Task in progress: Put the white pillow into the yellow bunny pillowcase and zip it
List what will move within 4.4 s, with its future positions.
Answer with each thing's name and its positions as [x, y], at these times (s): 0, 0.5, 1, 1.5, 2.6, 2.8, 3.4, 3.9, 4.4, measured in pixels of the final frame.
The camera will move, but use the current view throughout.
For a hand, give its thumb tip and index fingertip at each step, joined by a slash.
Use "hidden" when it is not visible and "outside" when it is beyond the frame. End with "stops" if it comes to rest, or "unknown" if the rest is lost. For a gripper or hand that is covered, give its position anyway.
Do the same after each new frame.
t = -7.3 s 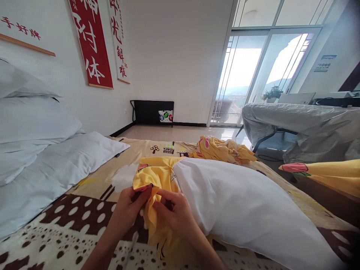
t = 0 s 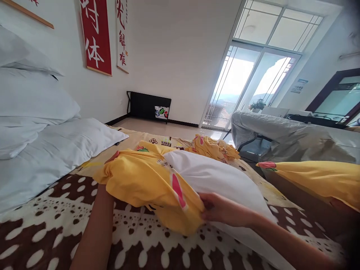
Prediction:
white pillow with dark corner stripe: [211, 182] [218, 174] [214, 191] [220, 177] [204, 193] [204, 204] [200, 205] [224, 212] [214, 219]
yellow bunny pillowcase: [149, 182] [152, 184] [149, 185] [145, 186] [145, 203] [140, 203] [130, 205] [126, 181] [126, 201]
right hand: [200, 216]/[196, 211] [202, 181]/[196, 176] [222, 228]/[212, 215] [217, 187]/[204, 178] [197, 232]/[190, 227] [193, 195]/[187, 188] [187, 166]/[189, 166] [194, 191]/[187, 184] [199, 176]/[196, 165]

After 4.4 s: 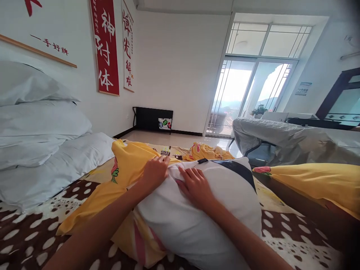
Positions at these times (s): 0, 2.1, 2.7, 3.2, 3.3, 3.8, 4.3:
white pillow with dark corner stripe: [188, 211] [201, 207] [192, 206] [220, 176] [226, 178] [217, 175] [218, 179]
yellow bunny pillowcase: [118, 195] [143, 174] [130, 180] [155, 164] [165, 171] [161, 176] [164, 183]
left hand: [167, 167]/[169, 166] [117, 139]/[117, 134] [125, 142]/[127, 141] [122, 132]/[125, 131] [135, 146]/[137, 142] [139, 153]/[140, 153] [141, 156]/[140, 158]
right hand: [180, 176]/[179, 167] [199, 147]/[200, 154] [182, 165]/[182, 161] [212, 147]/[214, 145] [218, 154]/[219, 153] [175, 159]/[166, 155] [144, 157]/[150, 161]

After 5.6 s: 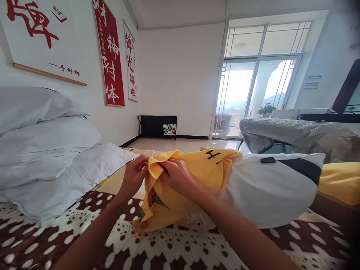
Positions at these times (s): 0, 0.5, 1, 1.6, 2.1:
yellow bunny pillowcase: [180, 194] [179, 185] [178, 187] [181, 186] [177, 186]
left hand: [154, 166]/[155, 161] [149, 163]/[147, 163] [147, 151]/[148, 150] [154, 173]/[150, 165] [149, 177]/[146, 176]
right hand: [160, 167]/[156, 168] [182, 145]/[181, 150] [169, 150]/[167, 143] [163, 147]/[165, 151] [164, 145]/[168, 149]

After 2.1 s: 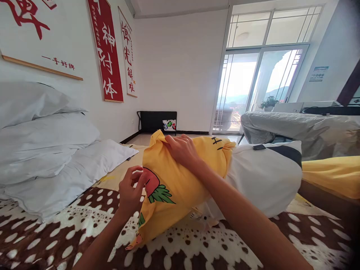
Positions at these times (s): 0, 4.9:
white pillow with dark corner stripe: [231, 181] [208, 190]
yellow bunny pillowcase: [177, 182] [147, 165]
left hand: [148, 174]/[145, 173] [174, 196]/[182, 188]
right hand: [164, 140]/[168, 145] [202, 148]/[202, 151]

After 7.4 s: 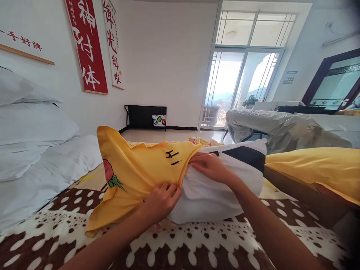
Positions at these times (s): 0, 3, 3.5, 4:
white pillow with dark corner stripe: [191, 186] [182, 186] [182, 170] hidden
yellow bunny pillowcase: [141, 174] [125, 207] [116, 191] [123, 192]
left hand: [175, 195]/[179, 189] [133, 180]/[136, 175] [169, 201]/[162, 203] [169, 172]/[166, 177]
right hand: [191, 160]/[187, 155] [183, 214]/[168, 204] [172, 182]/[159, 182] unknown

